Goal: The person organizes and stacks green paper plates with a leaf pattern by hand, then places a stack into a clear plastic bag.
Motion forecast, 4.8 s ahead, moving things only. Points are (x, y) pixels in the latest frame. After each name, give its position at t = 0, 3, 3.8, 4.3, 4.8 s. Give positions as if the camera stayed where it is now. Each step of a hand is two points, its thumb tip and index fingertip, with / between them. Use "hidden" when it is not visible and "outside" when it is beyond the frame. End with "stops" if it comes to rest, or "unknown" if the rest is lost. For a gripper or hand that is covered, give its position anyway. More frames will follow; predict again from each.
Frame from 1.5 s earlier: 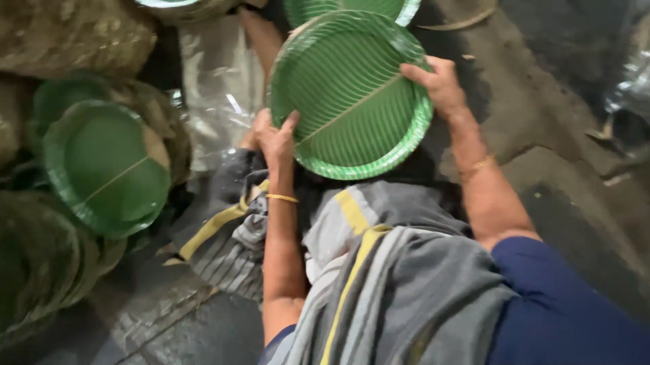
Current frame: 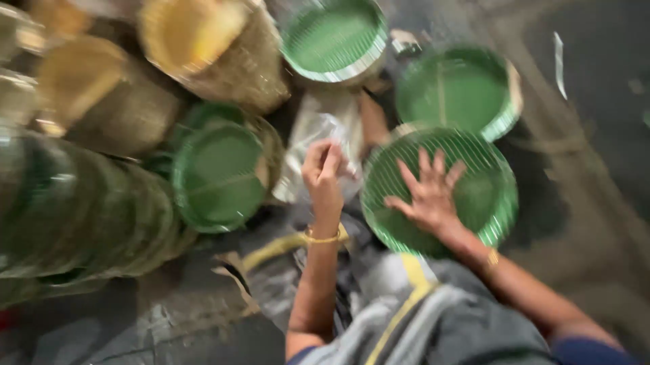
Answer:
stack of green leaf-pattern plates: (439, 191) (427, 198) stops
clear plastic bag: (320, 152) (386, 185) (384, 184) (372, 188) (396, 190)
left hand: (337, 148)/(339, 147) (298, 209)/(301, 190) (399, 201)/(396, 191) (395, 196)/(391, 193) (398, 169)/(390, 151)
right hand: (389, 198)/(401, 161) (474, 192)/(462, 189) (439, 193)/(439, 197) (433, 191)/(427, 204) (416, 201)/(449, 143)

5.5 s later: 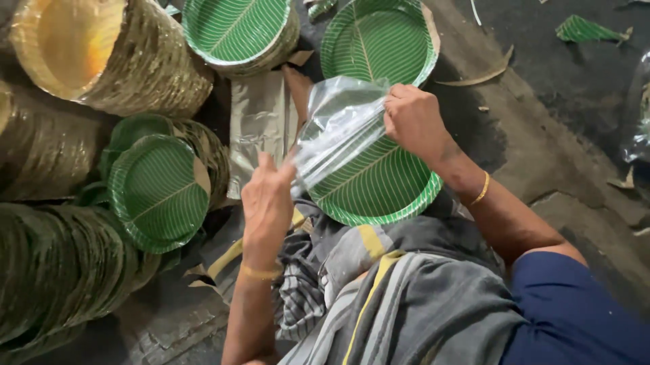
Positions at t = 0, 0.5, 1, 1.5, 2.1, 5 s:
clear plastic bag: (335, 127) (335, 116) (320, 71) (332, 90) (345, 106) hidden
left hand: (282, 180)/(290, 173) (275, 158)/(268, 146) (267, 113)/(262, 98) (284, 139)/(286, 134) (307, 158)/(291, 164) (225, 198)/(214, 211)
right hand: (386, 116)/(386, 111) (394, 98)/(401, 68) (400, 69)/(393, 51) (431, 94)/(421, 85) (440, 98)/(432, 79) unknown

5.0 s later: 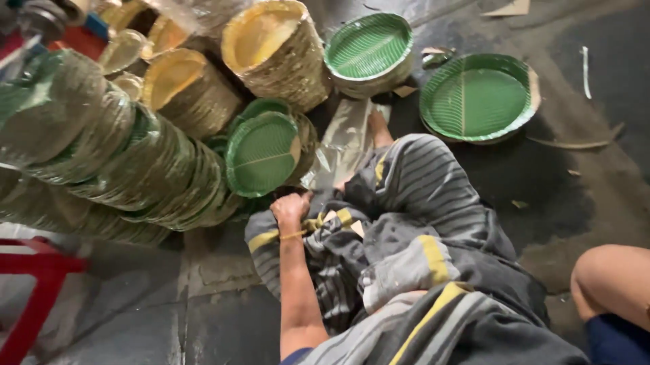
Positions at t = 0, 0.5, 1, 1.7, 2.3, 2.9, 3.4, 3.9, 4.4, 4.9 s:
bunch of green leaf-pattern plates: (369, 47) (369, 47) (369, 47) (388, 74) (390, 166) (379, 175) (366, 170) (422, 178) (421, 205) (426, 187)
green leaf-pattern plate: (478, 97) (478, 97) (478, 97) (478, 97) (478, 97) (478, 97) (478, 97) (523, 150) (456, 169) (429, 179)
green plate with small brown patch: (263, 153) (263, 153) (263, 153) (263, 153) (263, 153) (263, 153) (263, 153) (263, 153) (264, 165) (358, 128)
left hand: (310, 191)/(295, 200) (310, 212)/(299, 226) (338, 194)/(330, 190) (379, 115)/(380, 116) (401, 173)/(398, 172) (390, 205)/(386, 187) (386, 213)/(385, 204) (368, 233)/(380, 222) (291, 201)/(288, 195) (362, 198)/(367, 190)

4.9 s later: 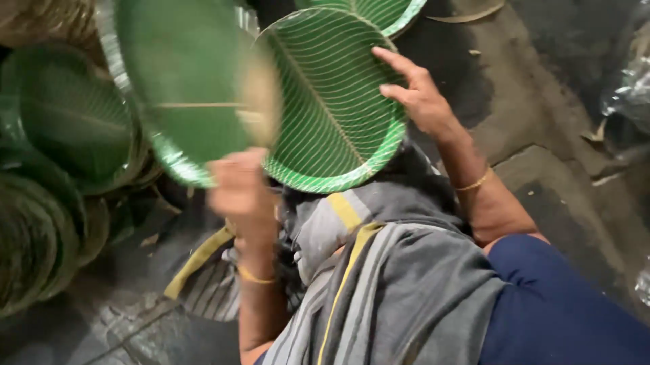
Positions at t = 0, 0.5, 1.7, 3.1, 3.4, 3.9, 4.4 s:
bunch of green leaf-pattern plates: (327, 103) (325, 96) (321, 91) (419, 88) (407, 88) (399, 92) (397, 93)
green plate with small brown patch: (188, 81) (337, 89) (304, 98) (413, 72) (400, 71) (394, 76) (393, 75)
green plate with large brown patch: outside outside outside outside outside (6, 63) (73, 140)
left hand: (251, 168)/(253, 156) (379, 132)/(344, 71) (337, 101)/(291, 62) (217, 13)/(213, 13) outside (80, 105)/(77, 128) (225, 9)/outside
right hand: (388, 92)/(373, 52) (388, 95)/(380, 43) (390, 96)/(397, 48) (471, 113)/(476, 82) (459, 113)/(461, 79) (449, 119)/(451, 87) (452, 115)/(454, 81)

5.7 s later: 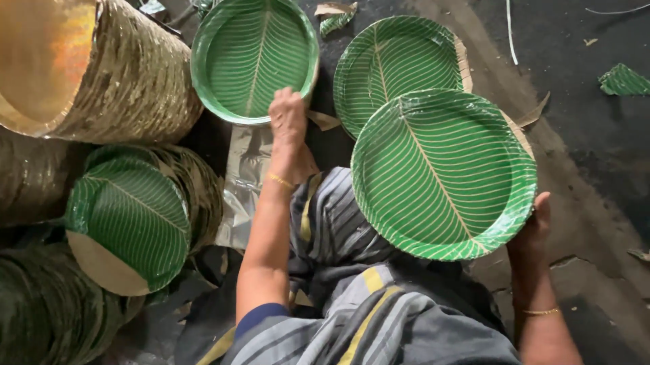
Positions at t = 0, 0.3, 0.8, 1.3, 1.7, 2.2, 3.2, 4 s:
bunch of green leaf-pattern plates: (444, 176) (445, 178) (439, 173) (433, 175) (416, 164) (391, 172) (252, 282) (257, 276)
green leaf-pattern plate: (444, 172) (444, 175) (440, 169) (435, 171) (422, 160) hidden hidden hidden
green leaf-pattern plate: (254, 58) (258, 58) (180, 83) (254, 55) (244, 49) (407, 177) hidden hidden
left hand: (287, 108)/(288, 108) (295, 107)/(293, 108) (172, 79)/(135, 40) (292, 114)/(285, 110) (252, 68)/(238, 68) (422, 271)/(429, 253) (273, 319)/(263, 303) (208, 360)/(206, 340)
right hand: (547, 194)/(510, 181) (549, 196)/(508, 180) (537, 197)/(500, 181) (532, 200)/(495, 185) (514, 194)/(495, 195) (457, 194)/(457, 181) (284, 316)/(267, 274) (292, 316)/(283, 263)

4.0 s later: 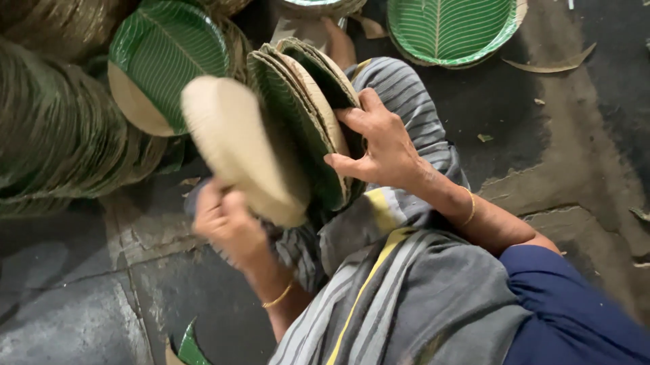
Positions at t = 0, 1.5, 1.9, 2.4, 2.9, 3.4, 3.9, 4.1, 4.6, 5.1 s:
bunch of green leaf-pattern plates: (305, 122) (308, 122) (307, 120) (304, 127) (407, 94) (425, 92) (422, 107) (436, 111) (442, 119) (421, 106)
left hand: (241, 190)/(243, 172) (294, 177)/(289, 173) (330, 174)/(323, 168) (260, 198)/(254, 199) (313, 163)/(296, 161) (354, 108)/(351, 85) (368, 122)/(359, 111) (369, 121)/(361, 116) (293, 85)/(287, 77) (285, 75)/(275, 69)
right hand: (328, 165)/(331, 115) (334, 155)/(330, 117) (333, 146)/(330, 115) (342, 157)/(336, 113) (453, 106)/(448, 58) (501, 83)/(494, 51) (457, 113)/(491, 54) (385, 122)/(403, 68) (382, 134)/(394, 82) (370, 124)/(383, 77)

